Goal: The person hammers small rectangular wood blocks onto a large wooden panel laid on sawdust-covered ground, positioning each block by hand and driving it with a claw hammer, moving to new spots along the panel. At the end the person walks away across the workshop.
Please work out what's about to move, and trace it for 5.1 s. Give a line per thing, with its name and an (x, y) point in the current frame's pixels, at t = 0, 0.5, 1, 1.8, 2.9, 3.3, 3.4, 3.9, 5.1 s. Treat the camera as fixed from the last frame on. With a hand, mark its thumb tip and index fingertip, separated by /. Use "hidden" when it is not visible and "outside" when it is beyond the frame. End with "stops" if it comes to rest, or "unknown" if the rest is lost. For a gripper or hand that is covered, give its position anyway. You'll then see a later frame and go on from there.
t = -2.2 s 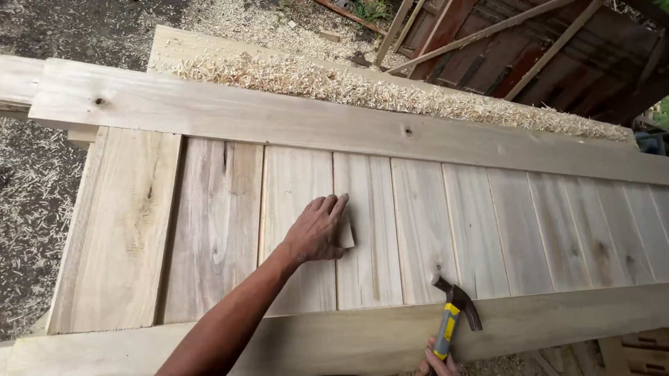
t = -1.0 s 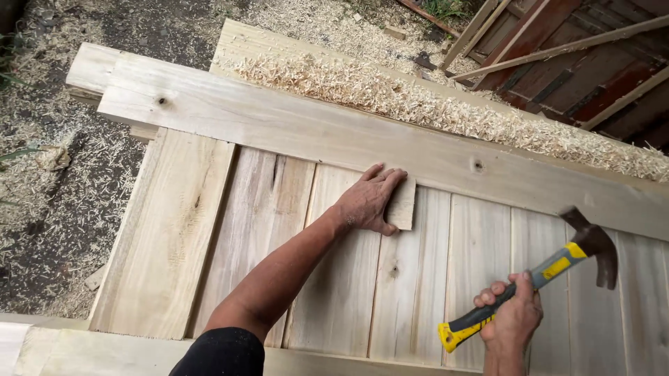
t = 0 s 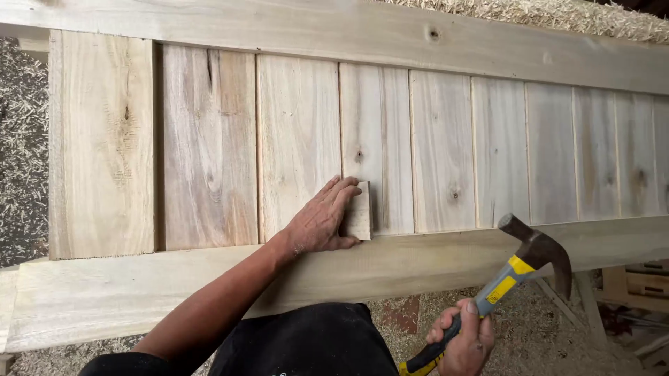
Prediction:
claw hammer with yellow and grey handle: (489, 299) (549, 312) (491, 304) (412, 295) (506, 265) (485, 238) (484, 245) (457, 287) (553, 308)
small rectangular wood block: (358, 211) (363, 213) (367, 212) (354, 218) (159, 242) (325, 224) (361, 219) (366, 211) (364, 214)
left hand: (358, 243)/(358, 190) (360, 245)/(357, 182) (360, 243)/(361, 186) (352, 244)/(352, 194) (135, 257)/(145, 231) (341, 243)/(306, 197) (367, 242)/(351, 188) (361, 242)/(369, 171) (362, 246)/(368, 180)
right hand: (469, 303)/(459, 306) (492, 299)/(483, 303) (481, 292)/(473, 301) (403, 306)/(400, 315) (486, 266)/(487, 261) (446, 254)/(447, 246) (445, 259)/(446, 249) (450, 292)/(438, 287) (548, 293)/(527, 295)

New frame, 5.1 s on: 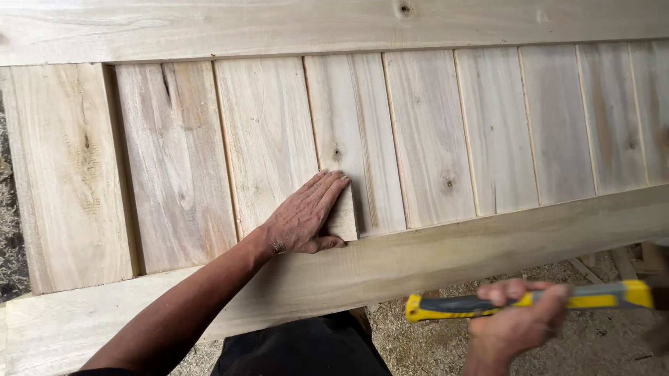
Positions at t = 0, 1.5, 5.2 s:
claw hammer with yellow and grey handle: (554, 300) (466, 274) hidden
small rectangular wood block: (343, 213) (326, 225) (163, 332)
left hand: (344, 246)/(343, 177) (313, 234)/(309, 220) (163, 357)/(162, 349)
right hand: (547, 283)/(524, 286) (466, 271)/(454, 278) unknown

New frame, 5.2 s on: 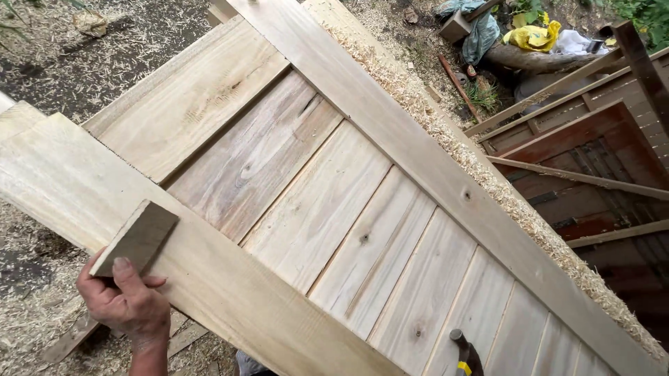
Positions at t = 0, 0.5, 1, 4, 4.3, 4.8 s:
small rectangular wood block: (137, 240) (145, 240) hidden hidden outside outside
left hand: (118, 260)/(114, 253) (135, 258)/(118, 256) unknown

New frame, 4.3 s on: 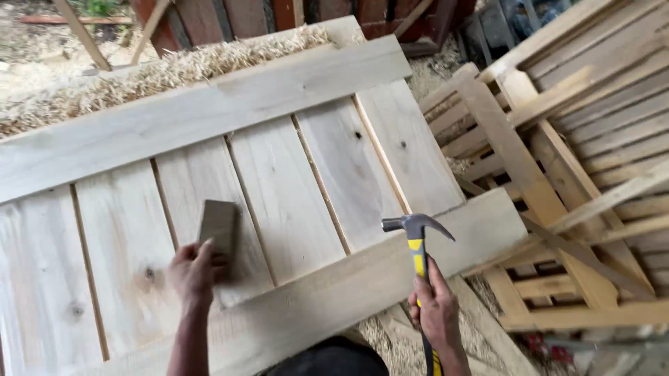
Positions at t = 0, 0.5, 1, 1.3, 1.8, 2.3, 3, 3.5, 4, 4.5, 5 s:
claw hammer with yellow and grey handle: (421, 278) (308, 146) (160, 117) (157, 106) (144, 186) (189, 241) (213, 234) (242, 104) (375, 209) outside (8, 266)
small rectangular wood block: (217, 232) (224, 181) (222, 164) (218, 164) (254, 265) (258, 266) (254, 270) (115, 346) (168, 275) (178, 287) (152, 291)
left hand: (207, 245)/(205, 247) (221, 189)/(227, 200) (221, 174)/(225, 187) (218, 174)/(222, 187) (257, 282)/(252, 300) (259, 281)/(259, 299) (258, 283)/(259, 298) (136, 354)/(151, 354) (166, 292)/(175, 303) (177, 307)/(183, 317) (162, 305)/(172, 312)
right hand: (414, 282)/(423, 258) (320, 159)/(306, 126) (160, 128)/(130, 115) (137, 116)/(114, 109) (152, 200)/(111, 186) (181, 261)/(161, 260) (208, 255)/(201, 261) (232, 111)/(223, 78) (362, 198)/(362, 174) outside (4, 279)/outside

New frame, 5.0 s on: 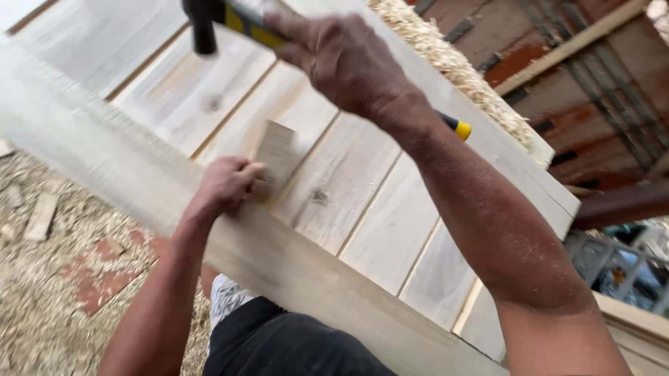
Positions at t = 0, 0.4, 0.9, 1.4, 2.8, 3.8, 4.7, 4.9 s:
claw hammer with yellow and grey handle: (298, 50) (453, 4) (391, 13) (413, 20) hidden outside outside outside
small rectangular wood block: (272, 153) (345, 90) (353, 82) (347, 83) (238, 89) (287, 29) (163, 28) outside
left hand: (268, 170)/(262, 180) (334, 101)/(321, 110) (343, 90)/(330, 98) (334, 88)/(326, 101) (223, 100)/(217, 110) (279, 35)/(272, 46) (145, 35)/(140, 51) (191, 5)/(185, 17)
right hand: (290, 57)/(281, 33) outside (367, 16)/(358, 9) (396, 8)/outside unknown

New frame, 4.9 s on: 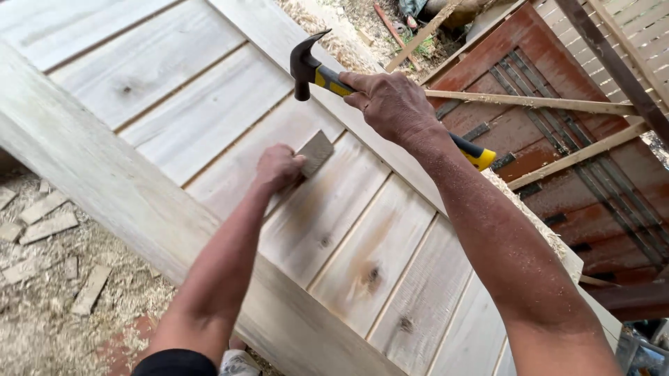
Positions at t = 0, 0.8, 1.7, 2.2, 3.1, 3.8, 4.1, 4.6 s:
claw hammer with yellow and grey handle: (371, 104) (355, 81) (295, 167) (315, 101) (313, 17) (314, 45) (291, 32) (194, 31)
small rectangular wood block: (314, 154) (330, 136) (257, 211) (257, 214) (276, 90) (281, 91) (258, 115) (200, 164)
left hand: (303, 160)/(293, 164) (321, 140)/(313, 147) (245, 222)/(234, 223) (244, 223)/(236, 227) (265, 98)/(255, 105) (270, 95)/(263, 102) (244, 116)/(237, 122) (178, 175)/(165, 177)
right hand: (344, 100)/(341, 76) (334, 74)/(329, 66) (252, 151)/(243, 138) (289, 97)/(285, 72) (295, 11)/outside (284, 34)/(281, 31) (269, 19)/(267, 4) (166, 27)/outside

